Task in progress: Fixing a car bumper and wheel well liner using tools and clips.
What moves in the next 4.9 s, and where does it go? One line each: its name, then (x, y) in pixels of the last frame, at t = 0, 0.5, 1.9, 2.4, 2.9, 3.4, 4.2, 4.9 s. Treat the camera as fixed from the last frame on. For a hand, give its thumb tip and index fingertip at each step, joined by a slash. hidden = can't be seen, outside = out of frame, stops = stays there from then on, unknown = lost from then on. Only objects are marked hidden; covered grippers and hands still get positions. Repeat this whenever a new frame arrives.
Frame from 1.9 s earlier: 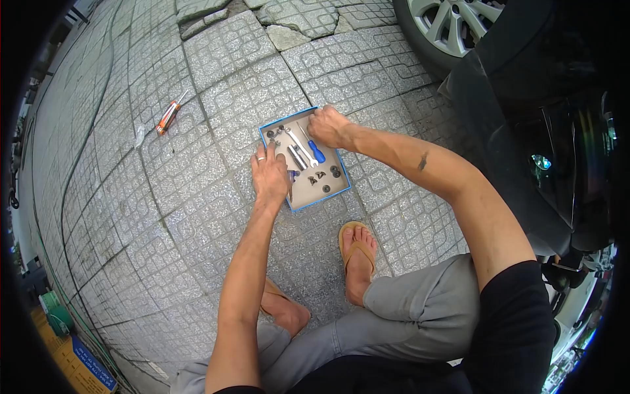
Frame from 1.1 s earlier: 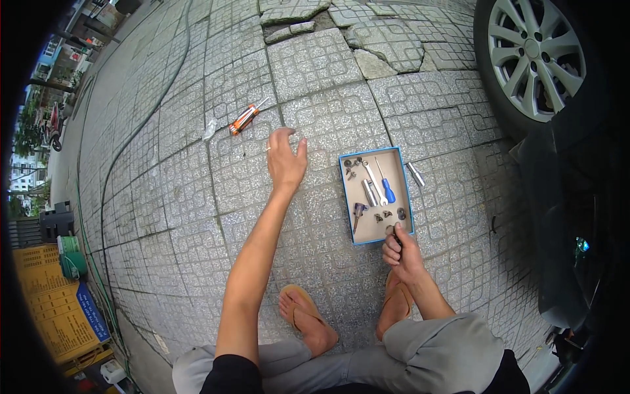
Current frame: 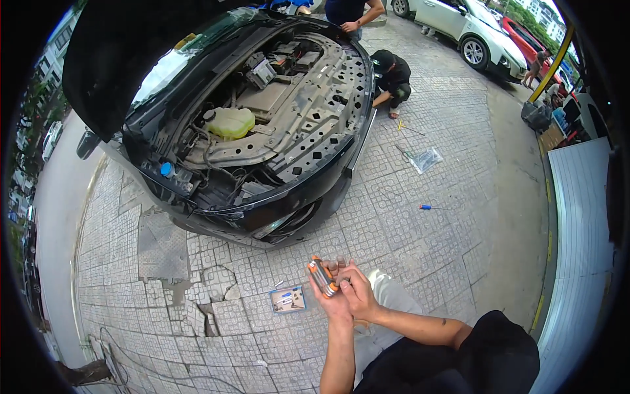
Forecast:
orange folding hex key set: (322, 277) (409, 202) (339, 113) (332, 99) (308, 105) (296, 116) (309, 99) (316, 76)
left hand: (306, 279)/(319, 265) (388, 201)/(408, 200) (308, 147)/(306, 152) (304, 149)/(310, 153) (304, 152)/(308, 152) (305, 146)/(307, 146) (299, 133)/(308, 130) (344, 89)/(330, 89)
right hand: (343, 282)/(340, 282) (422, 188)/(411, 185) (345, 123)/(338, 116) (338, 107)/(329, 105) (322, 108)/(308, 114) (304, 115)/(298, 123) (312, 96)/(312, 105) (308, 75)/(295, 87)

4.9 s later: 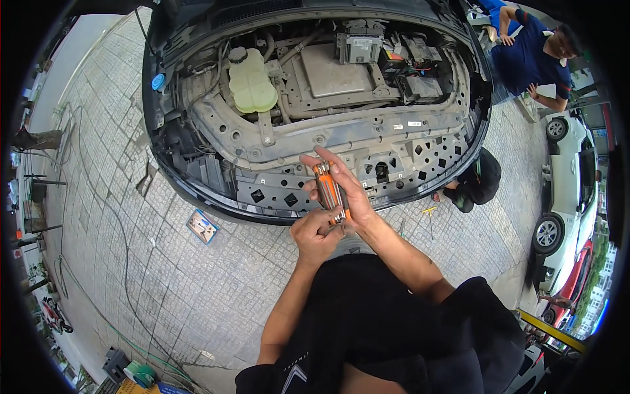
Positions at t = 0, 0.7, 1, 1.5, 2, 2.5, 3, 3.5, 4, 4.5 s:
orange folding hex key set: (330, 192) (332, 190) (334, 204) (335, 205) (335, 178) (307, 154) (316, 159) (307, 157) stops
left hand: (352, 224)/(338, 208) (339, 213)/(317, 178) (347, 234)/(317, 191) (343, 234)/(316, 234) (325, 206)/(319, 209) (307, 186)/(302, 179) (307, 180)/(306, 176) (295, 174)/(313, 174) (297, 160)/(314, 162) (303, 155)/(311, 160)
right hand: (338, 165)/(317, 149) (339, 166)/(314, 144) (331, 181)/(316, 165) (328, 185)/(322, 182) (334, 154)/(334, 160) (330, 149)/(311, 149) (314, 152)/(301, 153) (288, 163)/(301, 148) (313, 164)/(302, 148) (305, 165)/(308, 152)

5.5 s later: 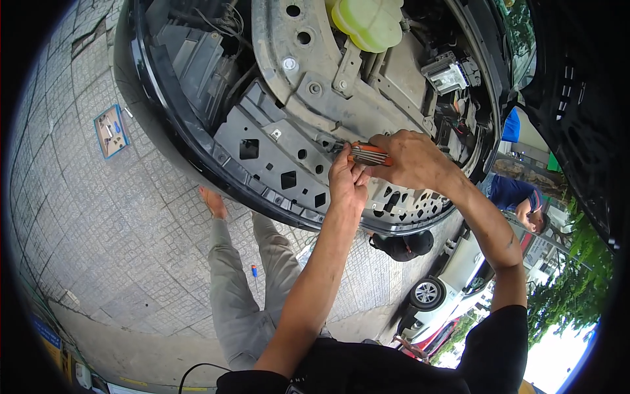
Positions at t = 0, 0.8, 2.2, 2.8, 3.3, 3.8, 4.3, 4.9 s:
right hand: (375, 169)/(380, 148) (370, 171)/(380, 148) (391, 164)/(368, 138) (379, 166)/(383, 147) (373, 163)/(379, 138) (375, 147)/(386, 128) (379, 142)/(386, 133) (384, 162)/(376, 131)

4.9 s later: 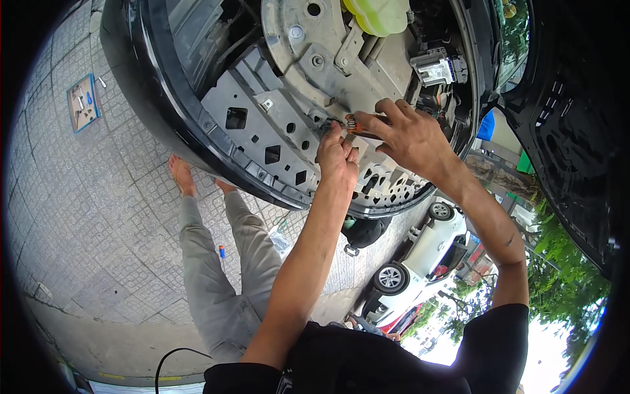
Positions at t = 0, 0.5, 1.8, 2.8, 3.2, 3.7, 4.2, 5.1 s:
right hand: (377, 143)/(372, 111) (369, 140)/(377, 112) (373, 132)/(381, 109) (373, 155)/(367, 121) (368, 136)/(375, 112) (365, 142)/(376, 114) (370, 134)/(368, 126) (371, 118)/(374, 139)

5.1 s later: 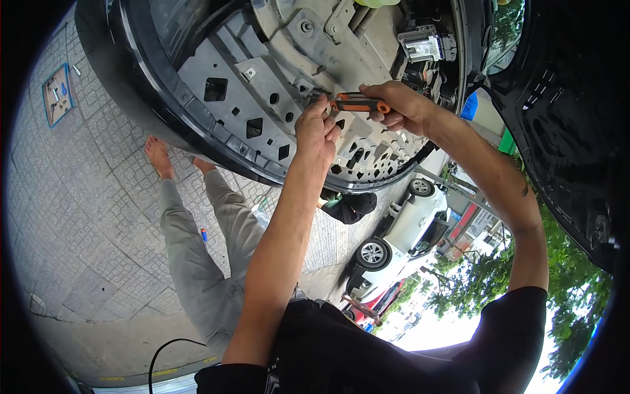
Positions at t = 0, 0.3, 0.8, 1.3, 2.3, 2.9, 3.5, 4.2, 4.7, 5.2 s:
orange folding hex key set: (359, 103) (346, 104) (341, 100) (344, 98) (342, 97) (352, 100) (349, 105) (336, 102) (322, 109) (334, 206)
left hand: (321, 97)/(324, 103) (318, 95)/(323, 100) (314, 93)/(322, 97) (326, 94)/(327, 101) (320, 93)/(326, 95) (318, 92)/(325, 98) (317, 93)/(324, 99) (161, 105)/(171, 102) unknown
right hand: (359, 89)/(361, 110) (353, 113)/(366, 98) (348, 114)/(353, 95) (359, 122)/(357, 87) (354, 112)/(355, 85) (353, 112)/(363, 97) (349, 125)/(349, 90) (325, 103)/(334, 105) (314, 110)/(321, 106) (337, 211)/(333, 198)

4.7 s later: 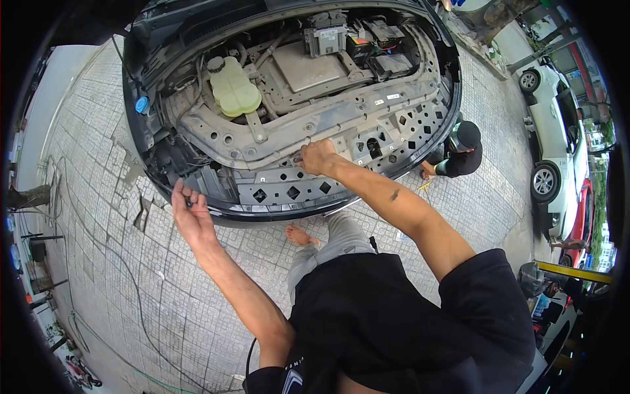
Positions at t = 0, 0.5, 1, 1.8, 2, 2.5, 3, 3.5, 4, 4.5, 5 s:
orange folding hex key set: (307, 158) (385, 191) (399, 170) (372, 141) (374, 152) (376, 151) (376, 147) (377, 148) (379, 147) (374, 149) (359, 149)
small dark screw: (189, 202) hidden hidden (331, 167) (336, 164) (337, 154) stops
left hand: (176, 194)/(178, 181) outside (322, 299)/(322, 298) (325, 156)/(330, 159) (329, 151)/(337, 152) (339, 153)/(338, 149) (340, 154)/(342, 151) (336, 150)/(339, 150) (334, 147)/(338, 149) (332, 150)/(338, 151) (335, 153)/(337, 151)
right hand: (300, 164)/(308, 155) (385, 193)/(384, 185) (399, 174)/(397, 166) (375, 148)/(371, 141) (376, 154)/(372, 150) (378, 155)/(375, 149) (378, 153)/(373, 145) (379, 155)/(376, 141) (381, 156)/(377, 138) (377, 158)/(374, 141) (366, 151)/(363, 134)

